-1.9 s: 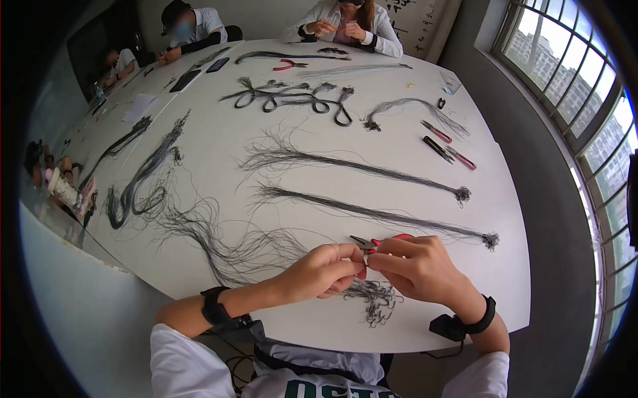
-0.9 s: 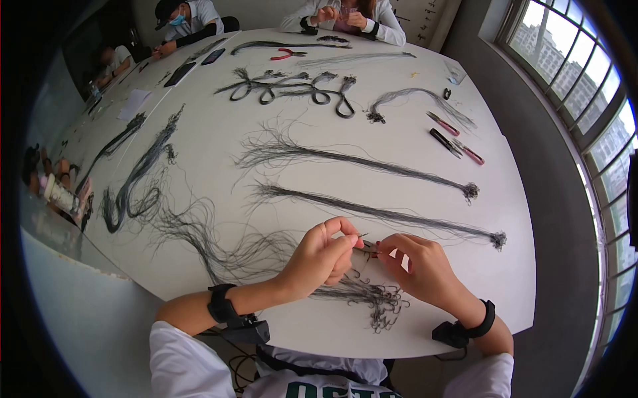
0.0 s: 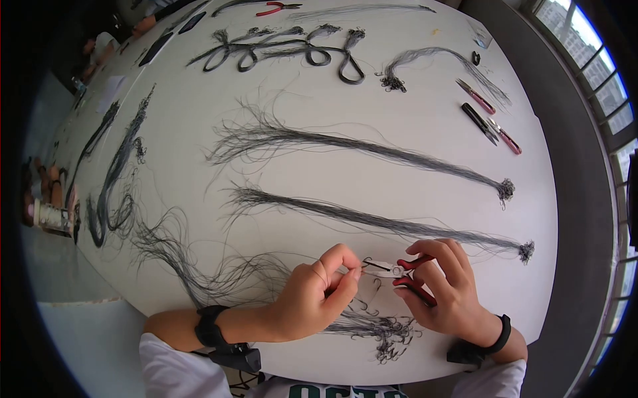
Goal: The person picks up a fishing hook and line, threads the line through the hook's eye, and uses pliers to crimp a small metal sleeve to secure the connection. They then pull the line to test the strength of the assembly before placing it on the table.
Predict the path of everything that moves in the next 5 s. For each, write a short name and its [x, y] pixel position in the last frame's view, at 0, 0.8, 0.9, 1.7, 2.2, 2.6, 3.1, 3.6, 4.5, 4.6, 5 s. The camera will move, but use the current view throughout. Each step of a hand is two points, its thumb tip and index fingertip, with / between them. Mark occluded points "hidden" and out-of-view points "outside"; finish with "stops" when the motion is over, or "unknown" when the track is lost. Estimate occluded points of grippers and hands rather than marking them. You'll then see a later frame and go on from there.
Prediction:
red-handled pliers: [403, 274] [399, 259] [399, 261] [400, 264] [399, 262] [400, 264] [400, 265] [403, 259] [395, 268] stops
fishing hook with line: [367, 262] [361, 253] [362, 253] [361, 250] [362, 254] [358, 247] [363, 255] [360, 248] [361, 260] stops
left hand: [354, 275]/[354, 275] [354, 271]/[350, 268] [355, 272]/[351, 269] [353, 264]/[349, 263] [355, 267]/[352, 264] [349, 262]/[345, 263] [355, 268]/[351, 267] [349, 262]/[348, 260] [357, 270]/[359, 272] stops
right hand: [398, 290]/[418, 276] [397, 282]/[415, 268] [397, 284]/[414, 269] [400, 287]/[412, 277] [394, 286]/[407, 270] [400, 287]/[411, 275] [396, 287]/[410, 277] [398, 283]/[411, 269] [385, 289]/[400, 262] [385, 289]/[400, 266] [387, 290]/[400, 272]

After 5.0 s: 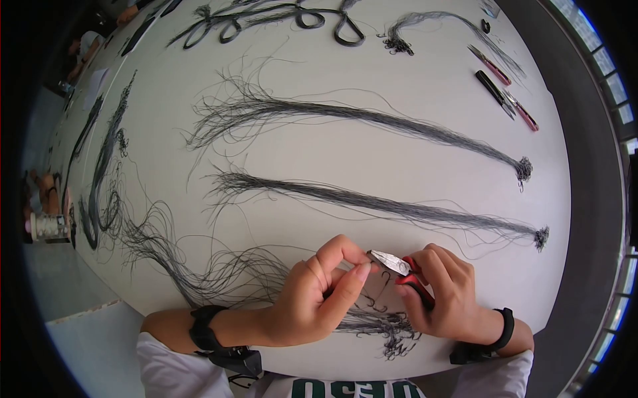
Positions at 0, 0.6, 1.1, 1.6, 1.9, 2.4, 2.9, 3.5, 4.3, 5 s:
fishing hook with line: [372, 258] [371, 260] [374, 262] [375, 261] [375, 257] [377, 254] [389, 291] [399, 312] [402, 322] [404, 320]
left hand: [364, 271]/[367, 266] [365, 277]/[361, 278] [363, 284]/[362, 281] [359, 286]/[361, 282] [361, 274]/[365, 275] [363, 272]/[367, 275] [375, 293]/[377, 299] [384, 316]/[388, 313] [386, 322]/[397, 320] [386, 322]/[394, 315]
right hand: [397, 287]/[412, 267] [400, 286]/[413, 265] [400, 285]/[414, 262] [401, 284]/[414, 262] [400, 285]/[412, 263] [404, 285]/[418, 267] [411, 281]/[422, 260] [411, 319]/[405, 315] [409, 332]/[407, 332] [416, 333]/[405, 330]

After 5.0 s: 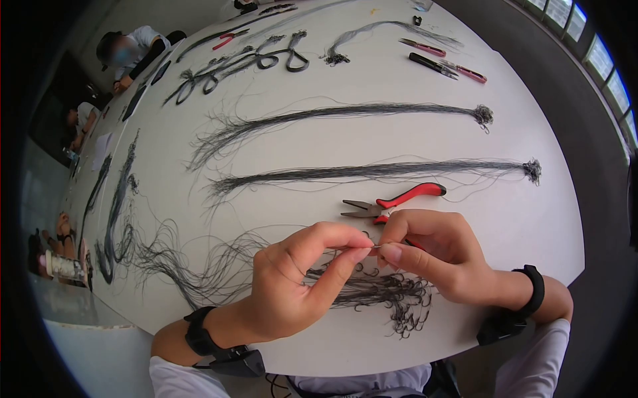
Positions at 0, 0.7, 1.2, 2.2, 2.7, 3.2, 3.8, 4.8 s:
fishing hook with line: [373, 244] [368, 238] [487, 144] [527, 166] hidden hidden hidden hidden
fishing hook with line: [365, 237] [365, 237] [365, 237] [365, 237] [365, 237] [367, 236] [369, 236] [371, 191]
left hand: [356, 253]/[360, 240] [350, 249]/[353, 238] [325, 205]/[337, 234] [239, 189]/[237, 168] [338, 244]/[334, 237] [348, 256]/[349, 247] [353, 247]/[357, 239] [344, 264]/[402, 321]
right hand: [389, 252]/[383, 261] [390, 246]/[388, 247] [492, 143]/[487, 148] [533, 168]/[534, 175] [453, 200]/[458, 201] [383, 236]/[376, 233] [386, 246]/[377, 234] [391, 197]/[397, 197]

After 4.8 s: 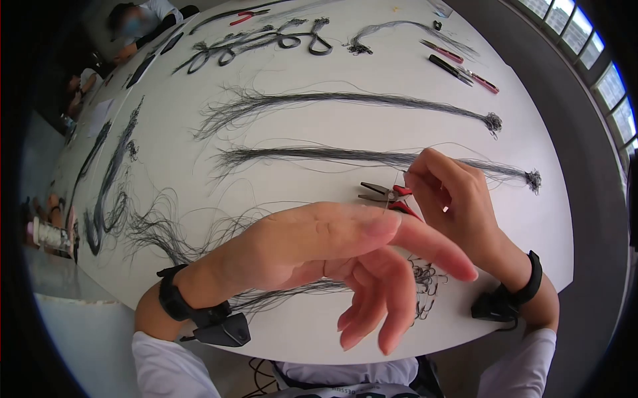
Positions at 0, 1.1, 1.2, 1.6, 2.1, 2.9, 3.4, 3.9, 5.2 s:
fishing hook with line: [401, 173] [396, 227] [403, 205] [416, 157] [339, 212] [336, 253] [383, 206] [384, 206] [344, 121]
left hand: [413, 224]/[430, 299] [371, 159]/[413, 202] [385, 179]/[420, 239] [394, 180]/[414, 283] [340, 127]/[434, 203] [345, 145]/[396, 162] [371, 184]/[384, 233] [371, 207]/[378, 228] [321, 140]/[345, 147]
right hand: [414, 183]/[420, 183] [417, 225]/[411, 229] [426, 205]/[420, 208] [435, 155]/[429, 157] [396, 201]/[393, 201] [370, 259]/[374, 259] [404, 219]/[404, 215] [412, 206]/[410, 205] [327, 214]/[325, 191]

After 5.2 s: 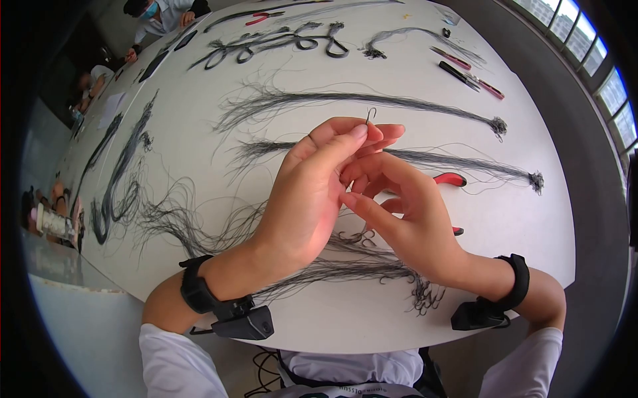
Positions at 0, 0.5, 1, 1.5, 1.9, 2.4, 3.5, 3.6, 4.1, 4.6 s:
fishing hook with line: [371, 114] [361, 102] [354, 93] [340, 91] [335, 86] [319, 70] [399, 155] [397, 156] [392, 164] [391, 160]
left hand: [354, 129]/[373, 136] [343, 118]/[364, 122] [337, 103]/[357, 103] [331, 108]/[346, 112] [321, 100]/[342, 104] [309, 87]/[326, 91] [384, 157]/[397, 169] [385, 160]/[394, 172] [383, 167]/[391, 179] [376, 163]/[387, 175]
right hand: [352, 199]/[350, 178] [349, 195]/[348, 189] [341, 209]/[340, 201] [351, 214]/[347, 192] [332, 227]/[331, 222] [357, 250]/[354, 255] [413, 159]/[415, 149] [411, 159]/[412, 151] [403, 161]/[400, 156] [410, 162]/[411, 158]

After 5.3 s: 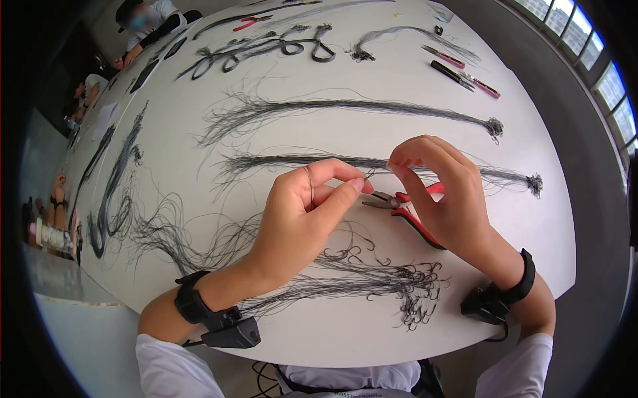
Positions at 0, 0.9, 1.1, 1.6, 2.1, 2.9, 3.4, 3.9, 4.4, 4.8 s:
red-handled pliers: [404, 204] [408, 185] [406, 181] [409, 186] [408, 195] [403, 187] [405, 197] [408, 193] [410, 201] [409, 204]
fishing hook with line: [370, 174] [353, 162] [361, 164] [364, 168] [365, 171] [362, 177] [363, 180] [368, 182] [370, 199] [369, 202]
left hand: [357, 183]/[366, 187] [343, 170]/[356, 177] [346, 175]/[355, 176] [347, 184]/[355, 175] [348, 184]/[355, 180] [352, 187]/[362, 187] [355, 188]/[366, 188] [358, 188]/[365, 198] [373, 201]/[387, 241] [382, 218]/[389, 258]
right hand: [402, 172]/[404, 165] [410, 208]/[421, 191] [406, 205]/[418, 191] [408, 205]/[426, 194] [408, 213]/[420, 196] [404, 206]/[418, 186] [401, 211]/[411, 192] [401, 208]/[411, 190] [401, 217]/[411, 193] [400, 223]/[409, 199]

